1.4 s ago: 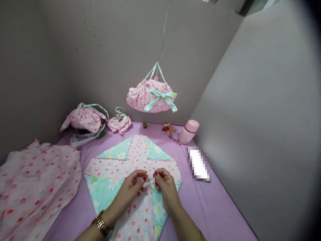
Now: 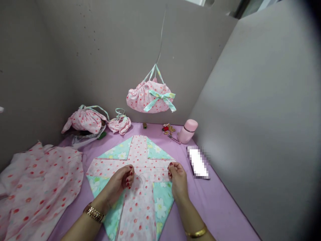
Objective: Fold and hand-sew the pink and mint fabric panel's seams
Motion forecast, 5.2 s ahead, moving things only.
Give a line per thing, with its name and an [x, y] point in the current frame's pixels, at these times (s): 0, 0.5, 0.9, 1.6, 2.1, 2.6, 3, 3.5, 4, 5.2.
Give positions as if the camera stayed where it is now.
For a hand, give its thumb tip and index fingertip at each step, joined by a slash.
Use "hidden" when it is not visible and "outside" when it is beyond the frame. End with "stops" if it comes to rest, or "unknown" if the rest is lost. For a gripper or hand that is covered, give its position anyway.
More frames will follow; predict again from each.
sewing needle with thread: [155, 169] [159, 175] [151, 177] [168, 176] [171, 173] [171, 173] [144, 182] [146, 179] [145, 186] [143, 180]
left hand: [133, 168]/[130, 176] [127, 169]/[128, 169] [153, 182]/[156, 184] [136, 177]/[137, 183] [130, 173]/[129, 180] [130, 171]/[132, 177] [144, 181]/[141, 192] [141, 179]/[146, 180] [150, 219]/[165, 231] [144, 174]/[146, 179]
right hand: [170, 164]/[172, 167] [174, 162]/[174, 165] [153, 174]/[152, 178] [189, 161]/[192, 164] [195, 161]/[198, 165] [192, 162]/[194, 165] [143, 181]/[144, 189] [147, 178]/[150, 185] [145, 177]/[148, 185] [142, 184]/[144, 193]

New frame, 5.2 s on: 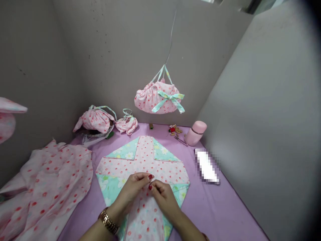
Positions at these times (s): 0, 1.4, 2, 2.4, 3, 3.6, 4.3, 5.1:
sewing needle with thread: [151, 181] [155, 183] [156, 182] [158, 182] [166, 177] [174, 177] [168, 177] [189, 181]
left hand: [152, 176]/[154, 181] [154, 185]/[149, 186] [148, 185]/[153, 187] [146, 187]/[148, 191] [139, 170]/[141, 172] [126, 166]/[128, 168] [144, 175]/[148, 162] [135, 171]/[136, 176]
right hand: [150, 185]/[152, 195] [157, 184]/[159, 190] [161, 182]/[164, 187] [164, 179]/[167, 184] [176, 170]/[177, 169] [201, 168]/[203, 172] [188, 167]/[189, 170] [221, 172]/[225, 177]

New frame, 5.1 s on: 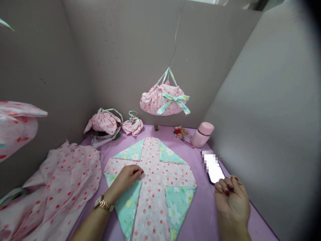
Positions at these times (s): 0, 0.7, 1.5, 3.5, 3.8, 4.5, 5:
sewing needle with thread: [196, 184] hidden hidden hidden hidden [226, 205] [226, 205]
left hand: [141, 171]/[142, 177] [141, 168]/[142, 168] [121, 152]/[117, 158] [115, 178]/[116, 179] [138, 156]/[134, 160] [120, 156]/[119, 162] [110, 186]/[110, 178]
right hand: [230, 175]/[235, 181] [247, 170]/[242, 169] [178, 153]/[179, 153] [201, 192]/[204, 202] [195, 178]/[196, 183] [185, 165]/[184, 165] [189, 184]/[189, 177]

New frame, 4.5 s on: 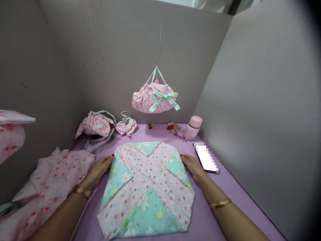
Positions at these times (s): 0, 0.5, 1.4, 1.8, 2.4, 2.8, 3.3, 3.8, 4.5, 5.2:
left hand: [117, 156]/[116, 163] [109, 187]/[108, 179] [145, 194]/[147, 189] [145, 194]/[148, 191] [142, 151]/[138, 144] [146, 152]/[147, 144] [121, 154]/[122, 146] [122, 159]/[122, 151] [130, 219]/[126, 234] outside/[152, 216]
right hand: [179, 157]/[179, 158] [184, 174]/[184, 168] [170, 183]/[169, 168] [170, 177]/[170, 163] [150, 153]/[153, 144] [148, 153]/[147, 145] [151, 158]/[151, 148] [142, 151]/[144, 143] [171, 217]/[175, 226] outside/[151, 210]

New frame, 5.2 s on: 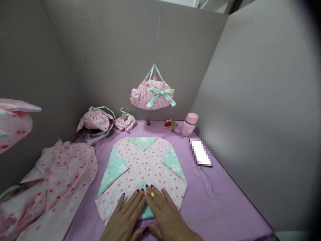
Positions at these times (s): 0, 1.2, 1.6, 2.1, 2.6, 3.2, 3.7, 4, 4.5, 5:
left hand: [142, 225]/[146, 200] [143, 142]/[144, 137] [144, 144]/[140, 137] [131, 148]/[128, 140] [128, 155]/[125, 147] [136, 147]/[135, 139] [136, 151]/[134, 141] [157, 182]/[157, 167] [170, 211]/[175, 191] [172, 220]/[182, 208]
right hand: [149, 225]/[146, 195] [147, 148]/[146, 140] [149, 143]/[151, 136] [156, 148]/[158, 140] [150, 156]/[151, 145] [148, 148]/[149, 139] [152, 149]/[152, 139] [176, 150]/[172, 142] [201, 172]/[196, 170] [198, 169]/[193, 165]

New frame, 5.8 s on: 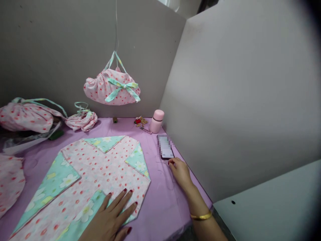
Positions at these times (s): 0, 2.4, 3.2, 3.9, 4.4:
sewing needle with thread: [167, 167] [162, 176] [158, 177] [147, 181] [141, 183]
right hand: [171, 163]/[167, 163] [170, 161]/[168, 163] [181, 163]/[182, 161] unknown

